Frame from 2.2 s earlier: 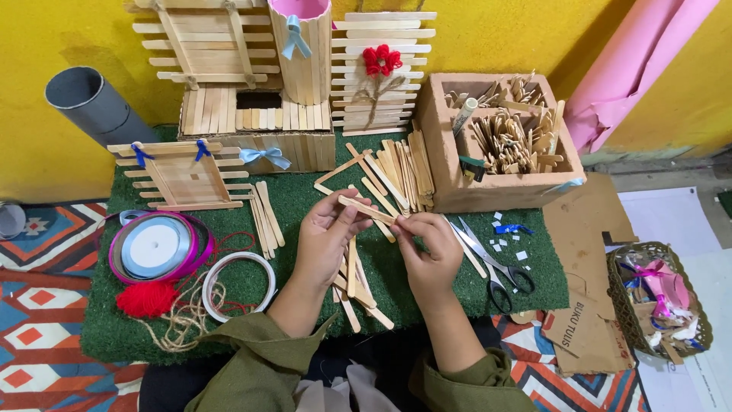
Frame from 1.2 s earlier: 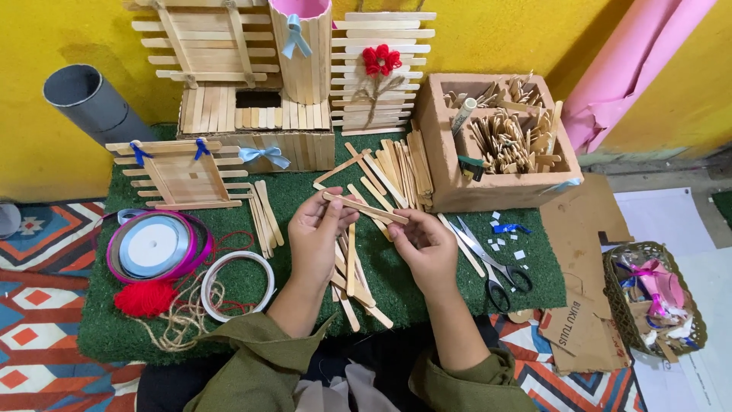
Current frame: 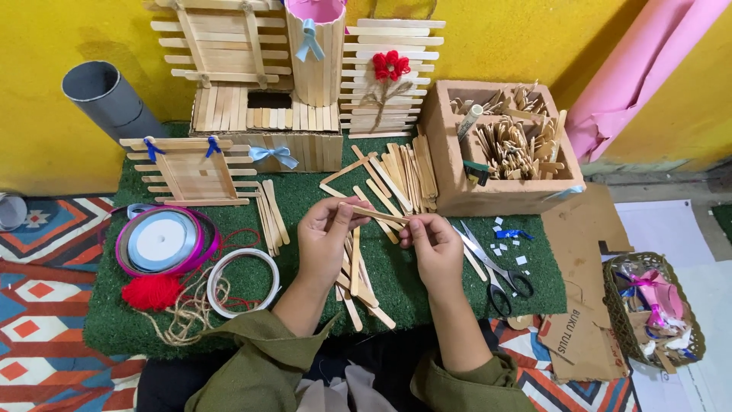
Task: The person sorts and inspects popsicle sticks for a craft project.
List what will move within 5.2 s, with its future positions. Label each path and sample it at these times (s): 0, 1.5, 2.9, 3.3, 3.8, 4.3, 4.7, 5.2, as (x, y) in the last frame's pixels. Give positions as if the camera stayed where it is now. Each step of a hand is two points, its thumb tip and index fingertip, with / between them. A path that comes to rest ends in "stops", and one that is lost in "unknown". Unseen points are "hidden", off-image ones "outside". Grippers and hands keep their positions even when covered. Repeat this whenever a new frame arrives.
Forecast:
tan wooden popsicle stick: (379, 216) (380, 215) (380, 210) (384, 221) (389, 234) (405, 240) (407, 238) (408, 248)
pale cream popsicle stick: (341, 196) (341, 196) (364, 190) (352, 210) (374, 219) (385, 229) (390, 226) (386, 221)
left hand: (345, 204)/(355, 199) (331, 201)/(345, 200) (326, 202)/(319, 189) (352, 206)/(355, 201) (342, 205)/(367, 209) (366, 231)/(383, 219) (366, 244)/(385, 219) (336, 202)/(363, 198)
right hand: (414, 220)/(404, 220) (395, 231)/(391, 228) (397, 214)/(392, 209) (396, 226)/(392, 217) (407, 234)/(408, 229) (417, 232)/(418, 225) (424, 230)/(425, 222) (425, 236)/(424, 229)

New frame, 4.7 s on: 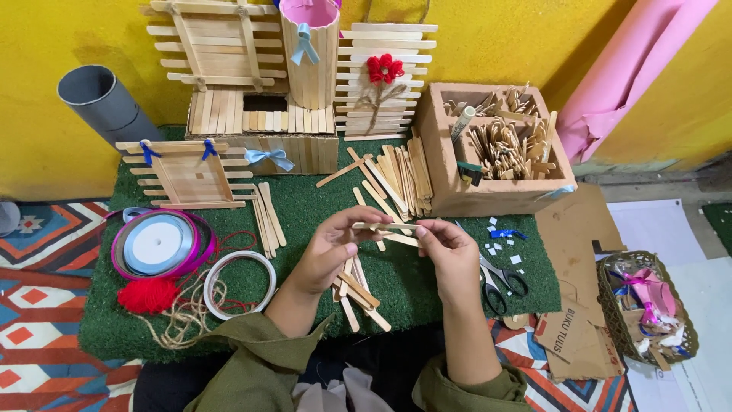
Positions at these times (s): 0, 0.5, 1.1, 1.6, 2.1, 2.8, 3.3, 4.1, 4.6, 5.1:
tan wooden popsicle stick: (401, 239) (403, 248) (398, 260) (406, 267) (397, 267) (399, 251) (390, 253) (378, 232) stops
pale cream popsicle stick: (384, 227) (381, 222) (381, 227) (383, 225) (381, 227) (382, 215) (363, 222) hidden hidden hidden
left hand: (361, 245)/(380, 220) (331, 204)/(357, 200) (339, 209)/(350, 207) (344, 208)/(342, 206) (349, 210)/(345, 210) (339, 209)/(349, 195) (347, 213)/(342, 212) (375, 234)/(373, 218) (373, 226)/(377, 216) (371, 227)/(376, 216)
right hand: (418, 230)/(419, 223) (420, 237)/(418, 230) (422, 240)/(416, 246) (437, 237)/(417, 235) (416, 244)/(416, 242) (419, 245)/(423, 243) (408, 252)/(408, 241) (394, 248)/(393, 240) stops

